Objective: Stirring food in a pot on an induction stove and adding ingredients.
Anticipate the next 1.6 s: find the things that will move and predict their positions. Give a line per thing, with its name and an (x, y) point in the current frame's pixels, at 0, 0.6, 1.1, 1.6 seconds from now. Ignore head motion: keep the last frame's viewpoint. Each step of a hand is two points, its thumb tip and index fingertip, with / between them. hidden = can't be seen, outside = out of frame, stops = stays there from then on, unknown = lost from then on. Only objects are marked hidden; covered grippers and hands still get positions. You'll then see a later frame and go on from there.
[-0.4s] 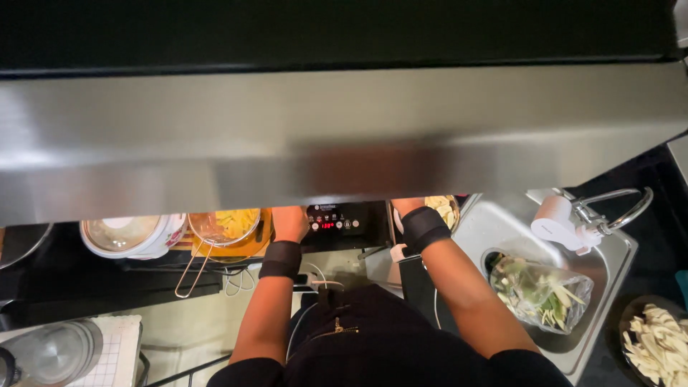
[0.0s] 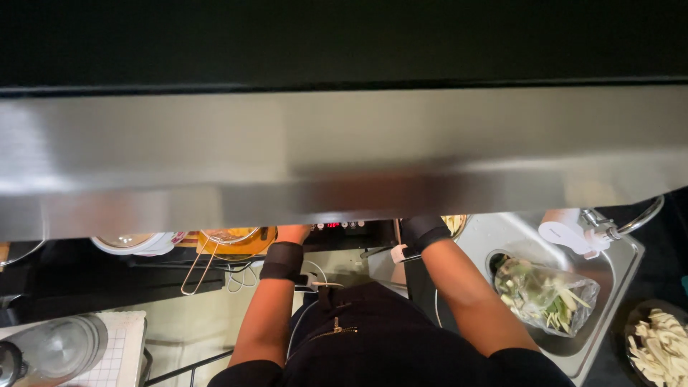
wooden spatula: hidden hidden (215, 220) (241, 201)
left hand: (309, 203)/(305, 191) (289, 209)/(285, 200) (201, 257)/(193, 247) (240, 213)/(233, 201)
right hand: (391, 182)/(396, 166) (385, 176)/(391, 161) (325, 192)/(307, 183) (361, 179)/(354, 164)

